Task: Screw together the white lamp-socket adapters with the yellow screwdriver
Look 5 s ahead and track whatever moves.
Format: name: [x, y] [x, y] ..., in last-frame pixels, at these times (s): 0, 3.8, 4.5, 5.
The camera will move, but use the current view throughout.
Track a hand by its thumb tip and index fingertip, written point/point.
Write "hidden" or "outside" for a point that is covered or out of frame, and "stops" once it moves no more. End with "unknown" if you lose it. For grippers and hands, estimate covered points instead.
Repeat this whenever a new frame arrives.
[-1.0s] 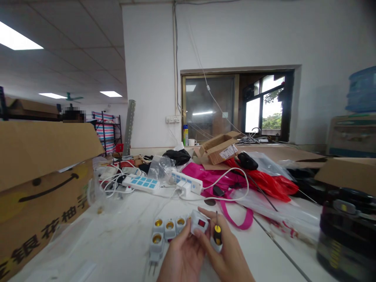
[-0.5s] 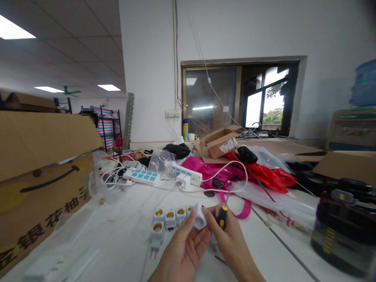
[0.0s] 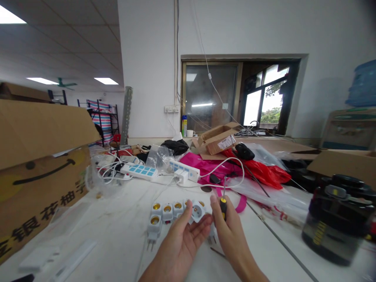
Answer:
white lamp-socket adapter with red switch: [197, 211] [200, 210] [189, 215] [203, 204]
yellow and black screwdriver: [223, 205] [212, 213] [201, 229] [216, 213]
right hand: [211, 197]/[214, 211] [200, 205]/[204, 216] [189, 228]/[193, 208] [203, 203]/[204, 204]

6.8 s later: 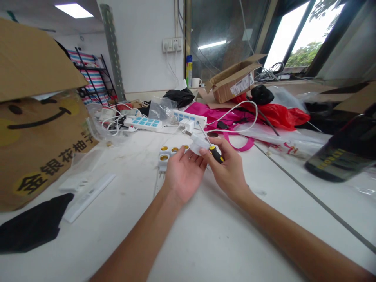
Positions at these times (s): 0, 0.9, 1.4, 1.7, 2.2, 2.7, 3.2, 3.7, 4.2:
white lamp-socket adapter with red switch: [199, 146] [192, 150] [195, 149] [189, 154] [187, 153] [196, 144] [189, 148] [196, 145] [192, 145]
yellow and black screwdriver: [215, 153] [208, 158] [211, 160] [205, 165] [202, 161] [213, 150] [207, 157] [216, 153] [211, 156]
left hand: [185, 146]/[196, 140] [184, 142]/[195, 134] [186, 147]/[195, 136] [185, 148]/[193, 136] [183, 146]/[193, 137] [188, 140]/[197, 131] [183, 144]/[192, 130] [183, 140]/[197, 131] [183, 141]/[197, 132]
right hand: [204, 146]/[206, 141] [193, 157]/[199, 150] [192, 161]/[196, 154] [191, 163]/[193, 155] [191, 160]/[194, 155] [201, 146]/[198, 142] [197, 158]/[192, 147] [201, 150]/[204, 146] [196, 154]/[202, 151]

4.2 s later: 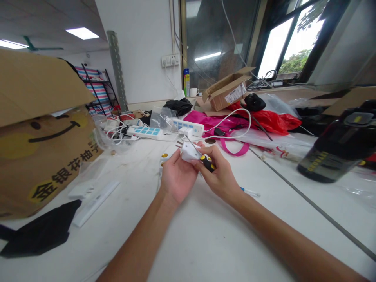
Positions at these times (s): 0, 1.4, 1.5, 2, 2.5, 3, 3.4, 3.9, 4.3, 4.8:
white lamp-socket adapter with red switch: [190, 152] [185, 155] [186, 155] [189, 157] [195, 155] [194, 150] [192, 155] [198, 147] [197, 145] [177, 143]
yellow and black screwdriver: [206, 161] [223, 158] [219, 164] [216, 168] [216, 168] [216, 170] [217, 170] [220, 169] [222, 163] [212, 167]
left hand: [181, 149]/[194, 140] [181, 152]/[184, 144] [182, 152]/[186, 144] [185, 154]/[188, 145] [185, 151]/[192, 144] [182, 152]/[189, 145] [186, 151]/[192, 144] [192, 151]/[197, 143] [191, 149]/[195, 143] [183, 150]/[180, 145]
right hand: [192, 160]/[199, 157] [210, 139]/[220, 164] [212, 138]/[215, 161] [209, 139]/[204, 150] [192, 155]/[192, 152] [194, 152]/[192, 153] [191, 156]/[193, 151] [200, 145]/[198, 149] [200, 145]/[202, 150] [209, 142]/[200, 156]

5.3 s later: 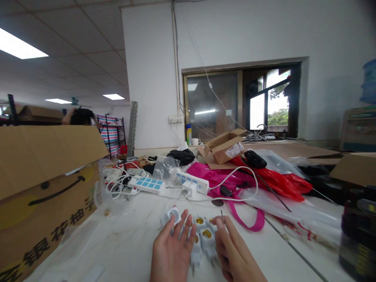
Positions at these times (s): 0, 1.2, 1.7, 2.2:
white lamp-socket adapter with red switch: [172, 217] [165, 215] [170, 214] [179, 220]
yellow and black screwdriver: [224, 227] [212, 250] [207, 257] [215, 252]
left hand: [176, 218]/[176, 211] [170, 218]/[163, 193] [166, 208]/[171, 201] [175, 212]/[179, 211]
right hand: [216, 218]/[211, 228] [207, 250]/[197, 238] [201, 254]/[188, 242] [204, 247]/[203, 244]

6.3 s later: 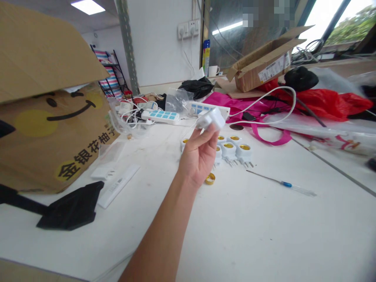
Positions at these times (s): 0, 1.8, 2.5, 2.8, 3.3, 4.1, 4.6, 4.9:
white lamp-socket adapter with red switch: [212, 121] [222, 137] [222, 125] [223, 136] [216, 138] [255, 117] stops
yellow and black screwdriver: hidden [324, 125] [273, 160] [270, 152] [269, 142] [265, 138] [261, 140] [261, 145]
left hand: [212, 128]/[208, 115] [213, 146]/[223, 127] [215, 139]/[232, 127] [217, 142]/[225, 126] [207, 146]/[223, 133] [214, 133]/[206, 123] [243, 134]/[235, 134] [247, 133]/[235, 135]

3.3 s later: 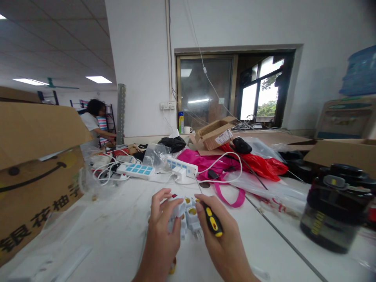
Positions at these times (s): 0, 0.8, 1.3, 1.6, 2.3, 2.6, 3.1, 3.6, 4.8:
white lamp-socket adapter with red switch: [177, 207] [200, 192] [204, 189] [207, 188] [189, 203] [168, 192] [170, 192] [163, 195] [190, 208]
yellow and black screwdriver: [211, 218] [208, 213] [211, 212] [212, 216] [211, 211] [209, 216] [208, 212] [203, 223] [209, 208]
left hand: [170, 215]/[182, 202] [174, 203]/[169, 189] [193, 208]/[193, 203] [194, 209]/[193, 204] [185, 203]/[186, 201] [163, 197]/[167, 191] [165, 198]/[168, 191] [156, 193]/[162, 185] [184, 201]/[190, 201]
right hand: [197, 207]/[194, 199] [202, 194]/[199, 192] [209, 189]/[204, 199] [213, 187]/[201, 196] [189, 211]/[196, 204] [190, 212]/[190, 203] [198, 205]/[201, 196] [191, 218]/[190, 214] [196, 202]/[199, 187]

